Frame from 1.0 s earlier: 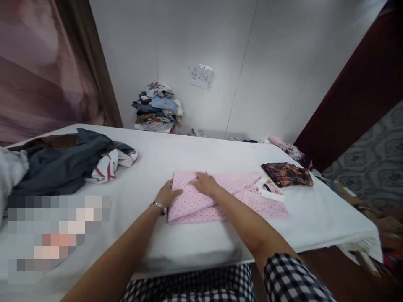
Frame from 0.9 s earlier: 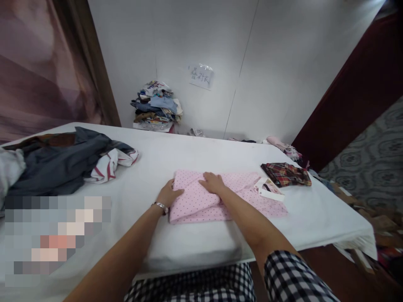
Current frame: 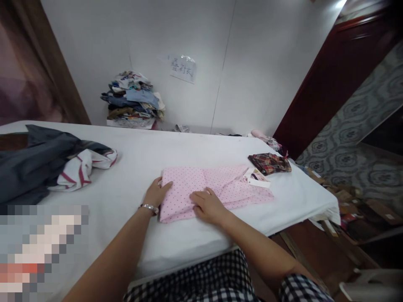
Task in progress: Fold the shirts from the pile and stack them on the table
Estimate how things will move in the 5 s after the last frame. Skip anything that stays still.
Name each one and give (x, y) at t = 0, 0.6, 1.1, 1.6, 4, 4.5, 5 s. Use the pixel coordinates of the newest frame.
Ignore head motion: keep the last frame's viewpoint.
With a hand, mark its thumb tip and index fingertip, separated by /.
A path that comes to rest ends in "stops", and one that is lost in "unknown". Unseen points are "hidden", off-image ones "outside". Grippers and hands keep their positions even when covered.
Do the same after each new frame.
pink polka-dot shirt: (211, 190) (208, 191) (210, 189) (240, 182) (236, 140) (212, 193) (214, 193)
right hand: (195, 207)/(188, 200) (194, 204)/(192, 195) (204, 203)/(203, 190) (246, 173)/(237, 168) (252, 151)/(251, 149) unknown

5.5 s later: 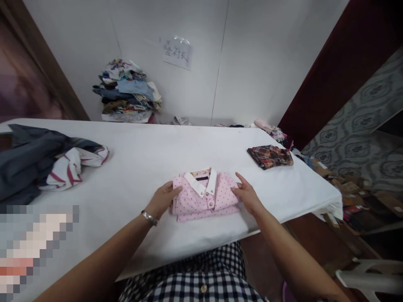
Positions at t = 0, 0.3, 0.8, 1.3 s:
left hand: (185, 187)/(183, 187) (184, 191)/(181, 191) (194, 190)/(194, 189) (179, 186)/(181, 185)
right hand: (232, 188)/(236, 173) (234, 192)/(237, 180) (229, 191)/(231, 174) (217, 183)/(222, 170)

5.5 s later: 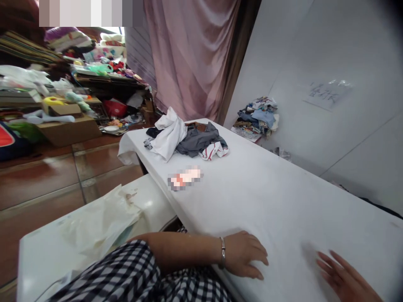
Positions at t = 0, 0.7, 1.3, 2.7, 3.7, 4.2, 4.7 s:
white satin shirt: (167, 134) (167, 134) (167, 134) (217, 112) (261, 203) (249, 199) (256, 211)
left hand: (270, 286)/(268, 268) (187, 149)/(189, 147) (199, 144)/(197, 141) (233, 117)/(235, 118) (249, 181)/(246, 184) unknown
right hand: (324, 253)/(315, 245) (233, 214)/(234, 203) (233, 215)/(233, 201) (237, 209)/(241, 199) (274, 211)/(267, 208) (297, 214)/(301, 211) unknown

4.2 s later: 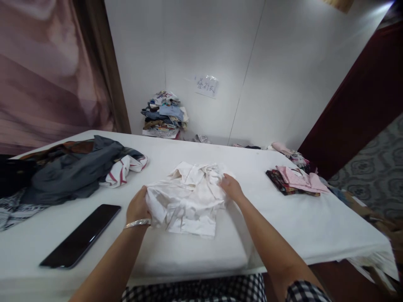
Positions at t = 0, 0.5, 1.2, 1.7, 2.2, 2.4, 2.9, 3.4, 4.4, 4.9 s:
white satin shirt: (189, 197) (197, 202) (203, 203) (202, 201) (230, 183) (227, 187) (227, 187) (224, 193) (224, 198) (223, 199)

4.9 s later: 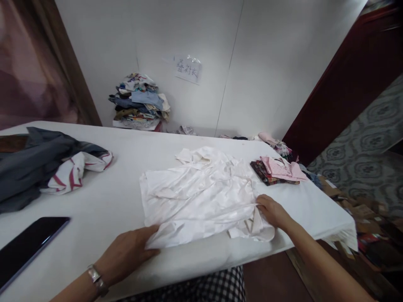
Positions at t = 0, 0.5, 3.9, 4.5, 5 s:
white satin shirt: (203, 197) (202, 151) (196, 180) (196, 186) (193, 189)
left hand: (152, 248)/(159, 228) (155, 126)/(154, 126) (123, 197)/(121, 186) (120, 222)/(118, 209) (109, 214)/(115, 202)
right hand: (259, 204)/(255, 205) (264, 135)/(266, 143) (262, 185)/(262, 187) (240, 200)/(236, 194) (231, 208)/(227, 201)

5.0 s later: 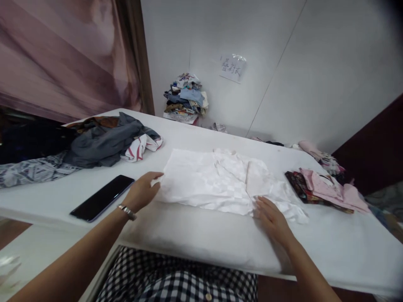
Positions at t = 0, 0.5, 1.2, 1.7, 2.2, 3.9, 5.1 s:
white satin shirt: (224, 182) (221, 183) (218, 184) (212, 183) (213, 182) (223, 179) (217, 182)
left hand: (159, 183)/(163, 176) (184, 172)/(184, 170) (172, 169)/(169, 171) unknown
right hand: (258, 212)/(254, 203) (236, 214)/(230, 204) (231, 218)/(226, 209) (269, 189)/(269, 185) (272, 185)/(267, 185) (270, 198)/(272, 184) (286, 225)/(280, 211)

